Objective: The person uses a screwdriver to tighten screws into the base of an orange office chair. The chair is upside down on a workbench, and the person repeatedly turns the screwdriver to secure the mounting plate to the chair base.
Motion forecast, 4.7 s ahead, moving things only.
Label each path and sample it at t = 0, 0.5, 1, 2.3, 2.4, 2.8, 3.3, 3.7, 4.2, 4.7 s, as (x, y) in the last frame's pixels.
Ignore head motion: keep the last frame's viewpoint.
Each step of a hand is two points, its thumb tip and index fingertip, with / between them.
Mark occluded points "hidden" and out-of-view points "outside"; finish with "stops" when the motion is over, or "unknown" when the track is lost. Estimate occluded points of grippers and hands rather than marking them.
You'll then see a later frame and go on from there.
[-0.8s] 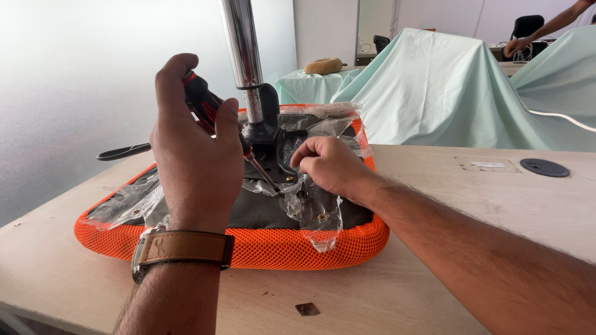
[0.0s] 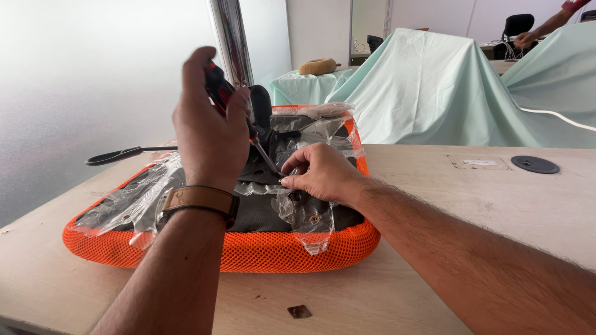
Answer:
red and black screwdriver: (244, 121) (246, 115) (252, 115) (274, 111) (279, 109) (287, 113) (274, 117) (285, 113) (279, 112) (284, 114)
left hand: (240, 84)/(209, 47) (246, 88)/(217, 48) (256, 86)/(227, 42) (270, 52)/(270, 30) (281, 58)/(280, 38) (300, 60)/(295, 41) (287, 70)/(261, 47) (295, 64)/(295, 31) (286, 61)/(286, 30) (292, 50)/(293, 40)

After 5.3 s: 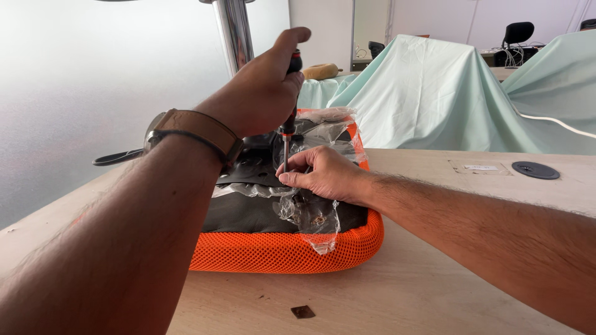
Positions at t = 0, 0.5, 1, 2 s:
left hand: (301, 76)/(301, 40) (312, 49)/(320, 34) (321, 64)/(324, 46) (312, 65)/(314, 35)

